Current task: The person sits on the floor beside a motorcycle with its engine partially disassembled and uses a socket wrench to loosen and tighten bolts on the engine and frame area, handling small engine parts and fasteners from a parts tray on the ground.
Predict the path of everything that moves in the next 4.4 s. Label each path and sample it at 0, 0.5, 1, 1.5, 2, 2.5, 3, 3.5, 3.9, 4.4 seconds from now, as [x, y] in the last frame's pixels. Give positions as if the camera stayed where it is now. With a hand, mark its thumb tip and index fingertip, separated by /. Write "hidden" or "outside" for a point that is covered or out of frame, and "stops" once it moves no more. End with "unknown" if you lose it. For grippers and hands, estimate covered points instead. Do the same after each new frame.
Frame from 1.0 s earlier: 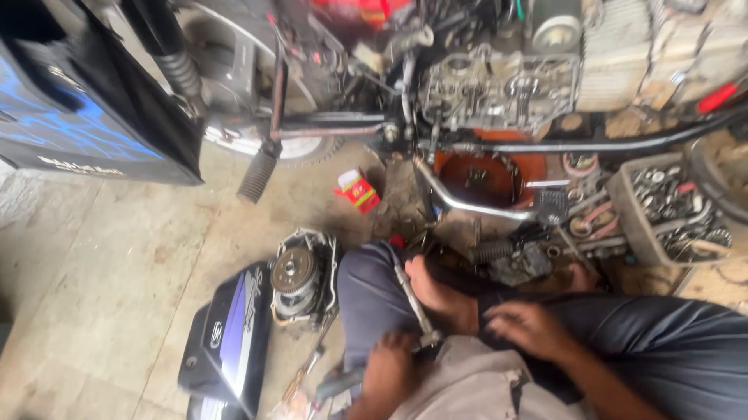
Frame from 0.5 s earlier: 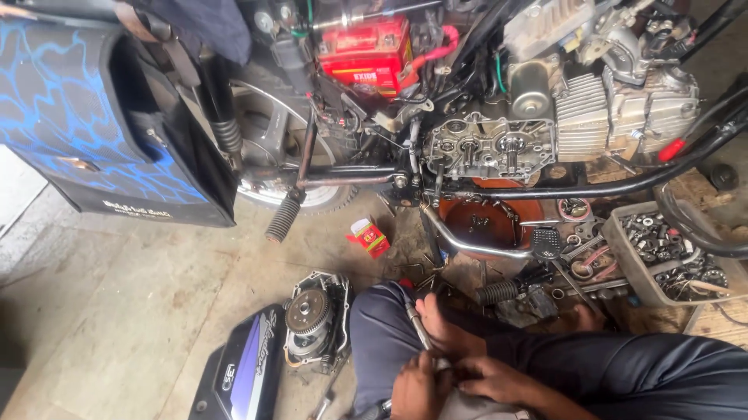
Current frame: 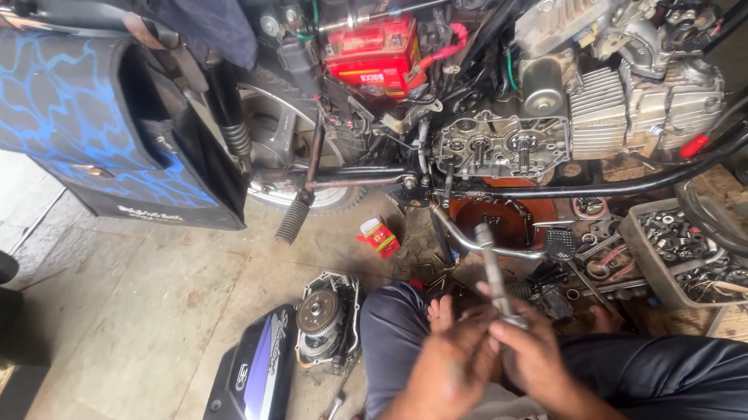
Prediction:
ratchet socket wrench with extension and grey grip: [507, 313] [555, 312] [550, 315] [552, 320] [458, 232] [466, 215] [452, 225] [456, 234] [470, 229] [463, 231]
left hand: [491, 332]/[485, 314] [445, 204]/[438, 188] [469, 208]/[430, 179] [475, 209]/[436, 180] [472, 224]/[452, 190] [466, 224]/[452, 189] [459, 219]/[453, 179] [475, 209]/[454, 185] [461, 201]/[450, 183] [430, 223]/[437, 202]
right hand: [497, 327]/[482, 289] [540, 340]/[532, 288] [540, 343]/[526, 289] [537, 348]/[527, 296] [440, 252]/[445, 229] [448, 236]/[453, 228] [434, 240]/[442, 225] [437, 245]/[455, 239] [463, 235]/[467, 219] [447, 246]/[465, 237]

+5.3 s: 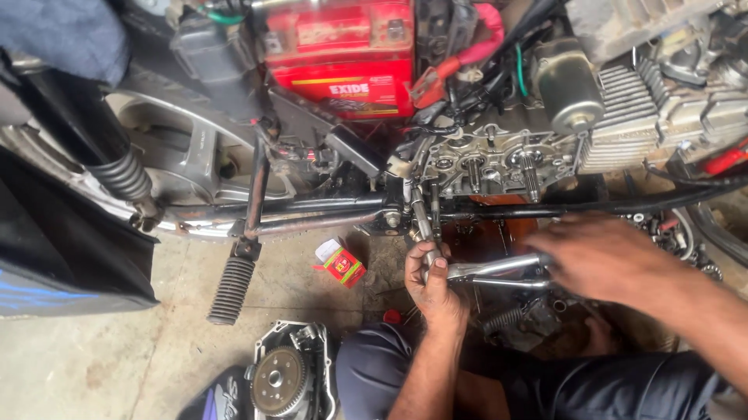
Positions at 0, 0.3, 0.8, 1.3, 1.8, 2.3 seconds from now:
ratchet socket wrench with extension and grey grip: [453, 270] [453, 273] [455, 274] [465, 271] [462, 267] [476, 271]
left hand: [442, 261]/[430, 247] [431, 258]/[423, 244] [430, 262]/[421, 252] [439, 255]/[436, 251] [438, 256]/[439, 254] [466, 261]/[454, 263]
right hand: [561, 265]/[521, 240] [578, 266]/[566, 237] [553, 274]/[543, 234] [574, 258]/[572, 221] [570, 251]/[566, 221] [593, 266]/[589, 228]

